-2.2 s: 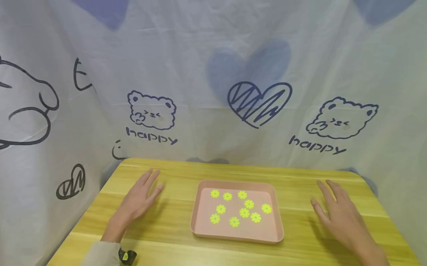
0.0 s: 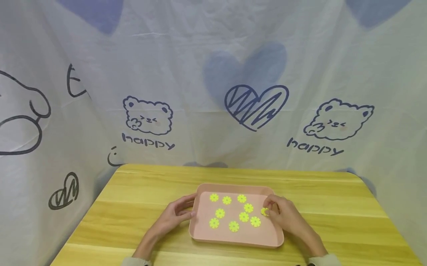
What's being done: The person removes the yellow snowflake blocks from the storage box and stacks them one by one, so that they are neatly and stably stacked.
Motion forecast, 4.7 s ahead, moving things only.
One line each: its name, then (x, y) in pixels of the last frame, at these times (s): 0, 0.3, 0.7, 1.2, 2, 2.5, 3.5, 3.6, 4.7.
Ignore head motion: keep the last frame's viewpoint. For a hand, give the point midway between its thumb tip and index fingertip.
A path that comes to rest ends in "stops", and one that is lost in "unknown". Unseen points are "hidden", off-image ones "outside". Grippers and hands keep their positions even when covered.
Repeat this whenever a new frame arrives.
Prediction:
yellow snowflake block: (265, 211) (268, 207) (278, 203) (285, 205) (294, 202) (294, 207) (292, 214) stops
right hand: (262, 205) (264, 200) (276, 195) (282, 197) (289, 198) (288, 203) (286, 211) (286, 211) (281, 201)

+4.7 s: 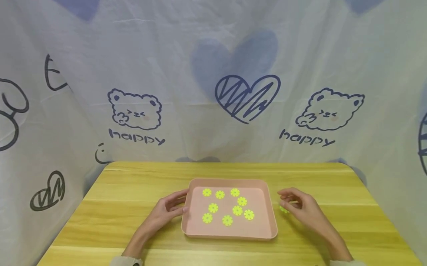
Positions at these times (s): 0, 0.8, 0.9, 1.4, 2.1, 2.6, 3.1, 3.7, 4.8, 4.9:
yellow snowflake block: (249, 214) (249, 214) (249, 214) (249, 214) (249, 214) (249, 215) (251, 214) (253, 208) (266, 196) (268, 195)
right hand: (274, 194) (261, 196) (258, 198) (252, 203) (245, 210) (245, 211) (246, 210) (251, 202) (264, 190) (265, 189)

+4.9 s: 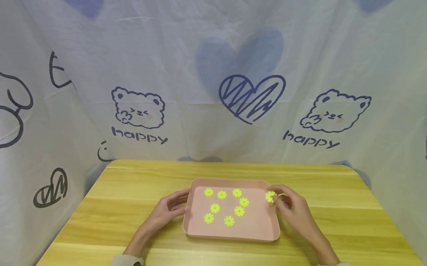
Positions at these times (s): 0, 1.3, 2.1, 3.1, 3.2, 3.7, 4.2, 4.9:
yellow snowflake block: (271, 197) (286, 192) (289, 197) (289, 206) stops
right hand: (267, 190) (279, 190) (283, 193) (283, 202) (283, 203) stops

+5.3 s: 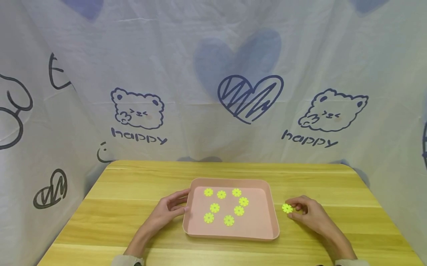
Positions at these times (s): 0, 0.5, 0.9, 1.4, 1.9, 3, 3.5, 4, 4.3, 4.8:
right hand: (281, 205) (281, 197) (277, 192) (269, 193) (256, 194) (242, 196) (241, 198) (242, 195) stops

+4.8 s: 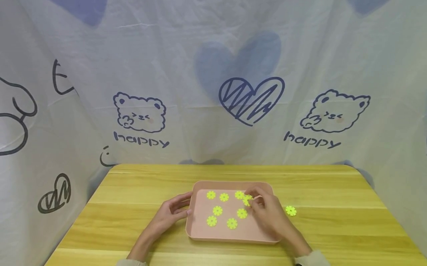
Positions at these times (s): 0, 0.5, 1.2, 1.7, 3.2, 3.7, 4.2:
yellow snowflake block: (248, 199) (251, 201) (254, 204) (257, 208) (277, 201) (286, 199) (291, 202)
right hand: (244, 195) (247, 196) (251, 201) (253, 205) (271, 198) (279, 196) (284, 198)

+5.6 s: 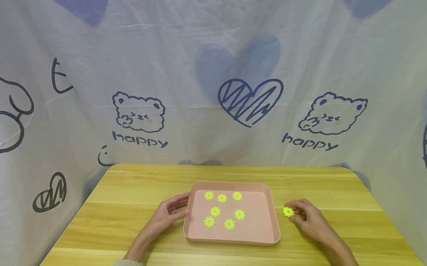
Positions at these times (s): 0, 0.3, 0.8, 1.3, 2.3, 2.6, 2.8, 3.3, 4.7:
right hand: (282, 207) (282, 207) (282, 207) (282, 207) (275, 198) (268, 199) (262, 201) (247, 205) (240, 211)

